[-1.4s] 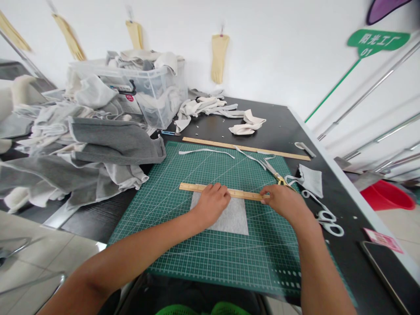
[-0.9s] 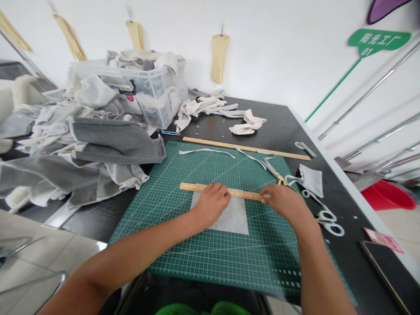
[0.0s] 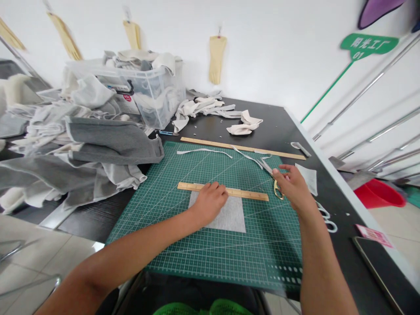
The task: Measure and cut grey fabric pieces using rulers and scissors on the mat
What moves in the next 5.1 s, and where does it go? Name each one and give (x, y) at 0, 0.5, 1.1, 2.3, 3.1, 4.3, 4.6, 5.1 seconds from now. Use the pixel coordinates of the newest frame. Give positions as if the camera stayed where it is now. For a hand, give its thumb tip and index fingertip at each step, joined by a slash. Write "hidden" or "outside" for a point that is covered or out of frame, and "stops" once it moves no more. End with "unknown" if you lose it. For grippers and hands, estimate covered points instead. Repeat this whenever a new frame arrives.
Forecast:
pink tailor's chalk: hidden (242, 178) (222, 192) (194, 180) (200, 183) (209, 184) (206, 183) (221, 186)
left hand: (218, 197)/(223, 197) (237, 210)/(226, 199) (232, 208)/(232, 199) (242, 224)/(227, 199) (243, 227)/(228, 192) (245, 230)/(228, 191) stops
right hand: (273, 170)/(277, 167) (240, 180)/(240, 169) (222, 196)/(219, 186) (195, 179)/(192, 182) (199, 182)/(200, 185) (210, 183)/(208, 186) (206, 183)/(204, 186) (222, 186)/(220, 190)

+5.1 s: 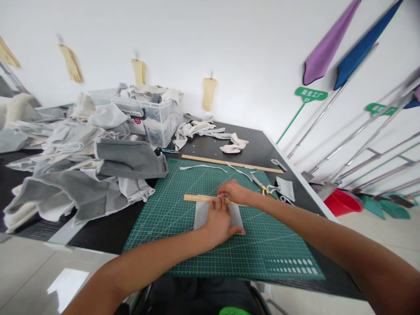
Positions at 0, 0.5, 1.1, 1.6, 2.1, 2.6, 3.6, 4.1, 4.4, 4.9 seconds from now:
short wooden ruler: (222, 199) (221, 200) (221, 200) (221, 200) (221, 200) (221, 200) (222, 201) (223, 199) (224, 198) (216, 188)
pink tailor's chalk: (222, 195) (236, 197) (238, 197) (224, 194) (200, 193) (200, 194) (225, 186) (236, 182) (237, 184) (239, 186)
left hand: (245, 231)/(228, 201) (246, 232)/(229, 203) (246, 233)/(227, 203) (247, 234)/(229, 200) (245, 235)/(227, 200) (245, 236)/(229, 199) (246, 234)/(228, 204) (231, 209)/(225, 207) (223, 200)/(221, 198) (213, 189)/(212, 190)
right hand: (223, 195)/(221, 198) (238, 196)/(237, 201) (238, 197)/(237, 200) (224, 195)/(222, 197) (200, 192)/(198, 195) (198, 194)/(201, 198) unknown

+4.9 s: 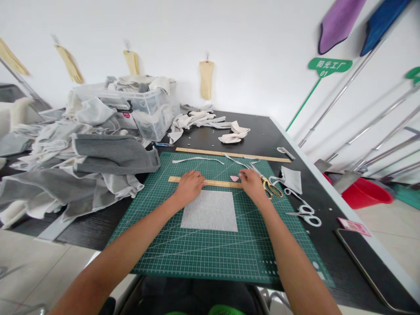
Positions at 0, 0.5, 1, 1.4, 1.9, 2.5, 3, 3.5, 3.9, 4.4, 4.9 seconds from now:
light grey fabric square: (209, 210) (210, 209) (207, 205) (208, 205) (203, 198) (204, 199) (199, 204) (198, 205) (196, 207) (196, 207) (199, 204)
gold-handled scissors: (266, 181) (263, 178) (263, 179) (263, 180) (264, 181) (261, 179) (258, 179) (258, 165) (206, 184) (205, 184) (221, 177)
left hand: (205, 183)/(204, 184) (227, 214)/(217, 193) (209, 216)/(220, 200) (210, 207)/(210, 190) (199, 189)/(203, 187) (208, 195)/(208, 188) (208, 187)/(204, 190) (207, 174)/(211, 180) (208, 177)/(212, 179) (209, 180)/(203, 183) (212, 201)/(206, 189)
right hand: (242, 174)/(240, 173) (268, 183)/(268, 181) (267, 184)/(270, 184) (270, 189)/(268, 187) (263, 190)/(266, 188) (263, 185)/(268, 183) (256, 186)/(258, 186) (254, 168)/(255, 174) (204, 209)/(205, 196) (202, 200)/(199, 197) (237, 181)/(213, 185)

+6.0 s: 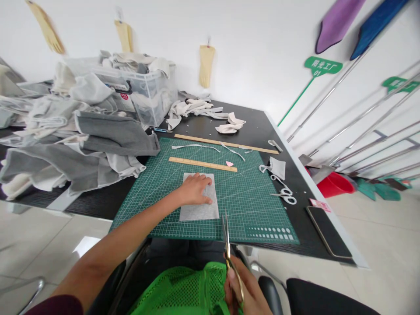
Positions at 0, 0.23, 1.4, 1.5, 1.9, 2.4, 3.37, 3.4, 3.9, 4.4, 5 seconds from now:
light grey fabric square: (199, 196) (200, 197) (201, 207) stops
gold-handled scissors: (228, 254) (228, 261) (227, 268) (227, 267) (224, 258) (224, 254) (224, 258) (224, 258) (224, 260) stops
left hand: (211, 203)/(211, 186) (210, 211)/(211, 193) (210, 233)/(214, 235) stops
right hand: (232, 268)/(224, 256) (232, 283)/(221, 270) (232, 282)/(219, 271) (228, 281)/(218, 269) (224, 274)/(218, 263) (225, 270)/(220, 263) (224, 273)/(219, 267) (224, 274)/(219, 266) (224, 275)/(218, 266) (224, 279)/(217, 269) (223, 279)/(216, 268)

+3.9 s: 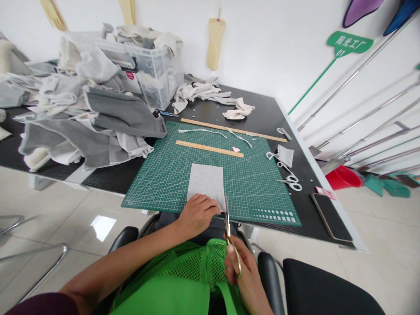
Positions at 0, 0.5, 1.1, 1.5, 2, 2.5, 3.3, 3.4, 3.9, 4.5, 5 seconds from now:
right hand: (228, 245)/(222, 239) (228, 247)/(221, 241) (227, 248)/(220, 240) (227, 249)/(219, 241) (228, 250)/(219, 240) (228, 250)/(221, 242) (226, 233)/(220, 234) (227, 234)/(220, 235) (226, 236)/(219, 236) stops

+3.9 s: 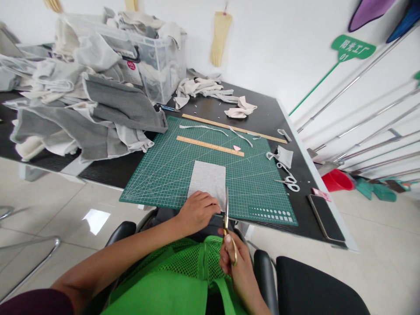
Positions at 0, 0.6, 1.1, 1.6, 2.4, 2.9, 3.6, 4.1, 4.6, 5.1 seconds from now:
left hand: (216, 209)/(219, 212) (216, 209)/(219, 212) (218, 206)/(220, 205) (212, 198)/(208, 195) unknown
right hand: (226, 234)/(218, 234) (227, 235)/(218, 238) (226, 236)/(217, 239) (228, 236)/(219, 239) (230, 237)/(222, 239) (230, 237)/(221, 240) (230, 239)/(221, 243) (229, 240)/(220, 243) (230, 239)/(223, 243) (229, 229)/(225, 238)

